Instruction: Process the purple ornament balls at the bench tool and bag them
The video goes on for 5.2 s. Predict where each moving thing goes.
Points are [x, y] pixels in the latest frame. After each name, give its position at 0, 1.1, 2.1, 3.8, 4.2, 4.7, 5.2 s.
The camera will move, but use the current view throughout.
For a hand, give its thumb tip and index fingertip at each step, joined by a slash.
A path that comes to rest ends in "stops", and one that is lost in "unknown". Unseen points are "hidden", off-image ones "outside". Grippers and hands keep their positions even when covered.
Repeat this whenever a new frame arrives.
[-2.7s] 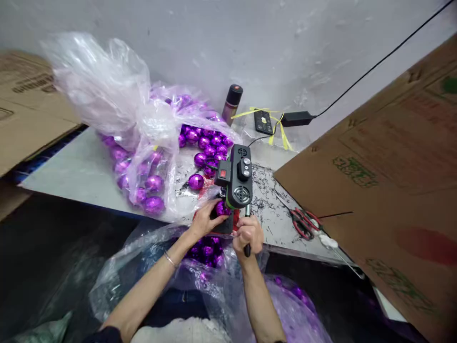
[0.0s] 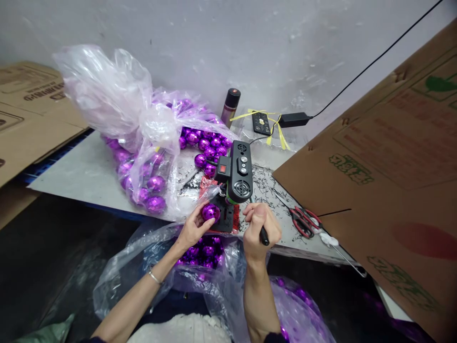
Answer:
black-handled drill press lever: [263, 233] [246, 241] [245, 242] [253, 239] [256, 237] [255, 240] [247, 241]
purple ornament ball: [210, 213] [222, 208] [223, 209] hidden hidden hidden hidden
purple ornament ball: [210, 171] [210, 171] [210, 171] [203, 168] [214, 212] [223, 208] [223, 208]
left hand: [213, 218]/[209, 201] [227, 216]/[222, 200] [227, 218]/[223, 200] [207, 175]/[201, 165] [218, 219]/[212, 201] [226, 217]/[222, 199] [227, 217]/[223, 199]
right hand: [258, 208]/[244, 224] [247, 225]/[234, 229] [245, 227]/[234, 229] [252, 216]/[239, 228] [254, 215]/[239, 224] [254, 217]/[239, 226] [246, 225]/[234, 228]

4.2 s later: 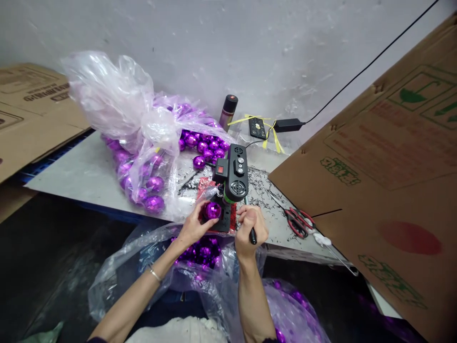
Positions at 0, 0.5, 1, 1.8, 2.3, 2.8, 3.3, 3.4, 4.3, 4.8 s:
black-handled drill press lever: [252, 233] [251, 236] [243, 239] [240, 238] [250, 234] [248, 237] [256, 232] [255, 233] [251, 237] [246, 238]
purple ornament ball: [212, 212] [221, 208] [221, 208] [221, 208] [216, 226] hidden hidden hidden hidden hidden
purple ornament ball: [199, 163] [199, 163] [199, 163] [199, 163] [199, 163] [199, 162] [216, 212] [217, 211] [220, 209] [221, 209]
left hand: [216, 219]/[210, 202] [223, 217]/[220, 200] [224, 218]/[220, 200] [224, 218]/[221, 200] [216, 228]/[215, 209] [202, 169]/[202, 159] [219, 221]/[214, 202] [221, 220]/[217, 202] [223, 217]/[219, 202] [224, 217]/[220, 202]
right hand: [250, 213]/[236, 221] [250, 214]/[236, 224] [243, 223]/[231, 226] [238, 225]/[229, 227] [249, 213]/[237, 225] [247, 217]/[235, 228] [252, 209]/[239, 222] [251, 211]/[238, 222] [247, 216]/[234, 225] [245, 220]/[233, 227]

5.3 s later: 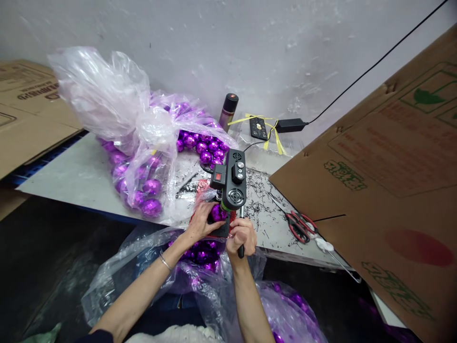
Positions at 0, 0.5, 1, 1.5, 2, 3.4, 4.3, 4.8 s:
black-handled drill press lever: [241, 248] [240, 247] [255, 244] [246, 248] [244, 247] [251, 246] [242, 248] [241, 248]
purple ornament ball: [218, 213] [218, 213] [214, 225] hidden hidden hidden hidden hidden
purple ornament ball: [206, 158] [206, 158] [206, 158] [206, 158] [205, 161] [218, 213] stops
left hand: [223, 220]/[219, 205] [223, 221]/[220, 204] [221, 236]/[219, 213] [219, 163]/[219, 158] [215, 166]/[208, 156] [224, 221]/[221, 204] stops
right hand: [242, 232]/[229, 235] [240, 233]/[229, 235] [250, 221]/[236, 232] [245, 226]/[233, 238] [244, 227]/[231, 237] [248, 223]/[235, 233] [241, 233]/[229, 236] [242, 233]/[229, 235]

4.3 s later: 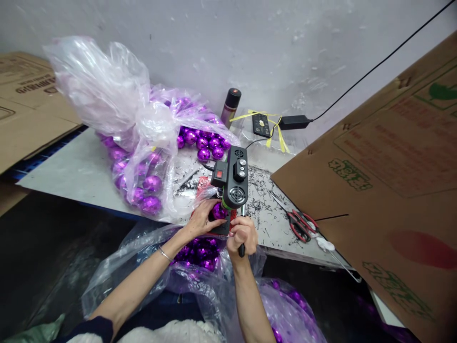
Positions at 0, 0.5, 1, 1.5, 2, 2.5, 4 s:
purple ornament ball: [219, 211] [219, 212] [219, 213] [205, 235] hidden hidden hidden
purple ornament ball: [204, 155] [204, 155] [204, 155] [204, 155] [205, 154] [192, 205] [220, 210]
left hand: [225, 220]/[222, 202] [226, 220]/[222, 202] [226, 219]/[223, 201] [201, 198]/[206, 186] [210, 161]/[203, 152] [192, 202]/[193, 195] [225, 218]/[220, 200]
right hand: [242, 231]/[229, 234] [242, 232]/[229, 233] [242, 228]/[229, 233] [247, 225]/[234, 235] [246, 225]/[233, 235] [248, 222]/[235, 234] [242, 229]/[229, 232]

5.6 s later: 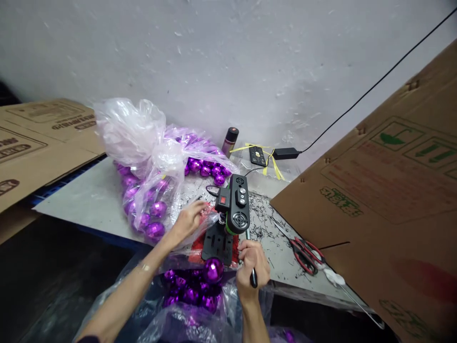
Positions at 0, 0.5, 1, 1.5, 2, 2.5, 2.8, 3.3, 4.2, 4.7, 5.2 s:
black-handled drill press lever: [253, 275] [251, 275] [254, 272] [253, 272] [255, 270] [255, 272] [254, 273] [254, 273] [245, 275] [245, 275] [241, 274]
purple ornament ball: [220, 179] [219, 180] [197, 202] [199, 232] [196, 229] [214, 237] [220, 237] stops
left hand: [201, 214]/[210, 207] [220, 187]/[221, 177] [199, 205]/[198, 193] [201, 235]/[202, 229] [200, 229]/[195, 214] [217, 239]/[210, 224] [222, 243]/[216, 226] [226, 244]/[221, 226] stops
right hand: [251, 250]/[239, 263] [249, 252]/[237, 264] [252, 248]/[239, 260] [250, 249]/[238, 259] [252, 247]/[239, 258] [251, 248]/[239, 259] [251, 249]/[238, 259] [251, 250]/[239, 261] [244, 257]/[233, 261] stops

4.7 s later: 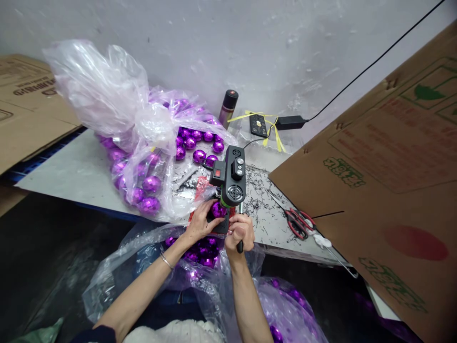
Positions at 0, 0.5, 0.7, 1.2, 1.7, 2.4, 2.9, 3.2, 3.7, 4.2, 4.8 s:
black-handled drill press lever: [240, 243] [236, 242] [246, 242] [248, 242] [245, 243] [250, 241] [250, 241] [247, 242] [241, 244] [240, 244] [256, 239]
purple ornament ball: [218, 210] [219, 210] [217, 211] [215, 227] [215, 227] hidden hidden hidden hidden hidden hidden
purple ornament ball: [199, 157] [199, 157] [199, 157] [199, 157] [195, 156] [206, 202] [218, 209] [219, 210] [219, 210] [218, 210] [214, 218]
left hand: [222, 217]/[218, 201] [222, 217]/[219, 201] [223, 218]/[219, 201] [196, 166]/[195, 162] [201, 149]/[196, 147] [210, 204]/[204, 193] [221, 216]/[215, 200] [222, 217]/[216, 201] [222, 217]/[216, 202] [223, 217]/[217, 202] [218, 230]/[216, 211]
right hand: [239, 229]/[227, 231] [237, 229]/[226, 230] [247, 222]/[233, 231] [246, 220]/[234, 232] [244, 222]/[232, 233] [247, 218]/[234, 229] [247, 218]/[233, 227] [244, 222]/[232, 229] [241, 229]/[228, 231] [241, 229]/[228, 231] [251, 216]/[237, 228]

